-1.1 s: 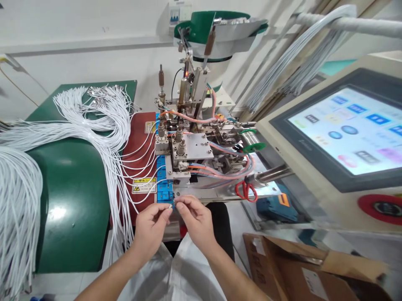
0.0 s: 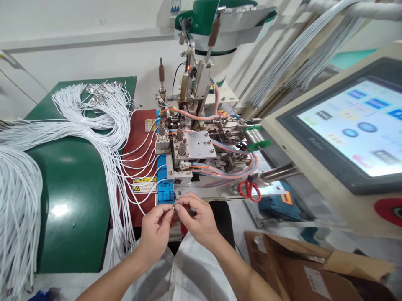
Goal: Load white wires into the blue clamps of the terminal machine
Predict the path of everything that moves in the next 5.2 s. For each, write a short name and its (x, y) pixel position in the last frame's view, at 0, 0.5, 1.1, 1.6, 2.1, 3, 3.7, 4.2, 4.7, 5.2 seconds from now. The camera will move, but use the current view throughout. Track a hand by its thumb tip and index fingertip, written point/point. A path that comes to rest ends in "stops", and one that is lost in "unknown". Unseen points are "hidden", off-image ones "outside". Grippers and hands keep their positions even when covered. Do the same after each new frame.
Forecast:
white wire: (170, 207) (168, 206) (167, 208) (167, 207) (168, 201) (166, 196) (166, 197) (166, 197) (156, 184) (156, 184)
left hand: (172, 210)/(177, 210) (170, 208)/(175, 209) (169, 211)/(173, 212) (170, 212)/(171, 199) (164, 204)/(168, 200) (160, 195)/(166, 198) (159, 197)/(165, 199) (161, 201)/(164, 200) unknown
right hand: (179, 205)/(176, 210) (176, 204)/(173, 209) (177, 205)/(175, 213) (176, 204)/(176, 210) (181, 196)/(180, 202) (182, 194)/(180, 200) (178, 189)/(181, 201) (178, 189)/(181, 201) (201, 190)/(196, 201) (205, 205)/(187, 208)

